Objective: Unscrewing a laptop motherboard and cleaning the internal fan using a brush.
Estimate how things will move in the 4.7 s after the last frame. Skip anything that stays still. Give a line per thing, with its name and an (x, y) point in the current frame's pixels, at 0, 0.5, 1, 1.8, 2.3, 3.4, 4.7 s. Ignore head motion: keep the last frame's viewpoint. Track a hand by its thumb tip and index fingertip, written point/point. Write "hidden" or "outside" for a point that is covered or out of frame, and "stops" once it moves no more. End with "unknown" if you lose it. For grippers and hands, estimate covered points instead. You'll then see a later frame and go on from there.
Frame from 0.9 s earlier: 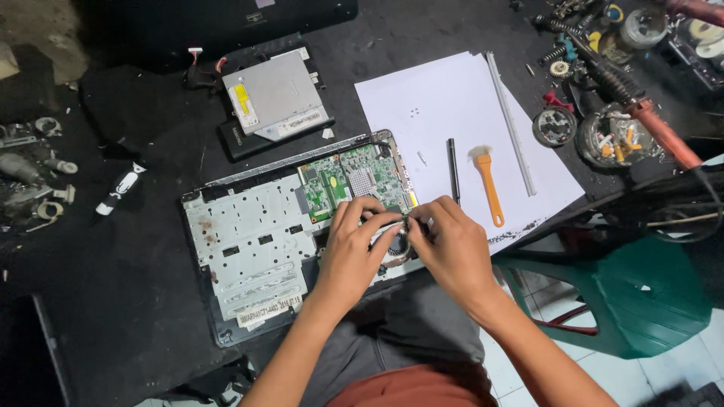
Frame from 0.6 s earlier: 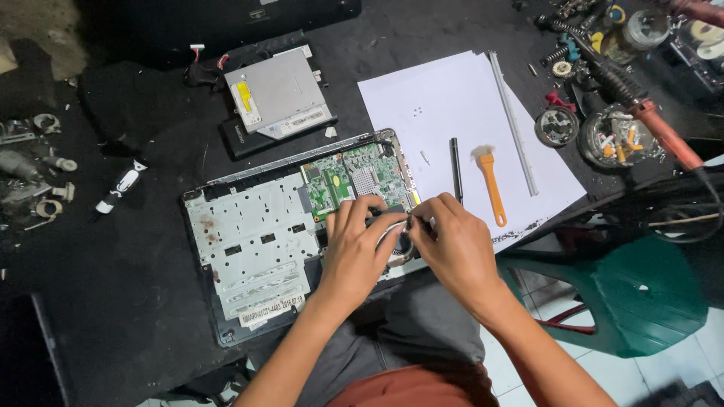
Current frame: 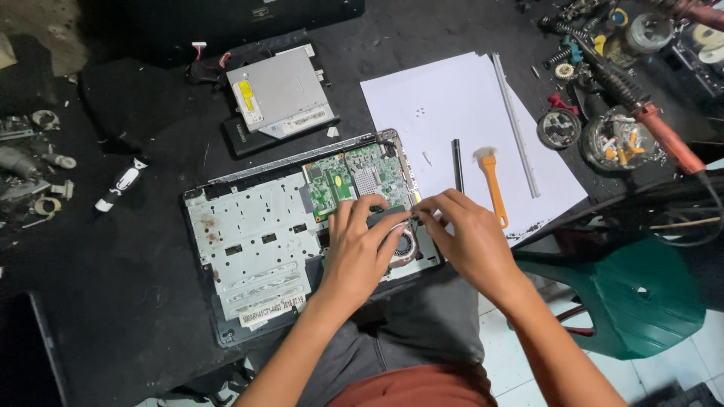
left hand: (400, 227)/(405, 219) (400, 227)/(404, 220) (399, 228)/(403, 221) (402, 228)/(400, 226) (402, 228)/(401, 226) (406, 213)/(405, 210) (414, 109)/(414, 110)
right hand: (426, 218)/(418, 210) (427, 216)/(419, 211) (428, 216)/(420, 215) (426, 218)/(422, 213) (428, 217)/(421, 213) (463, 179)/(461, 178) (489, 164)/(501, 148)

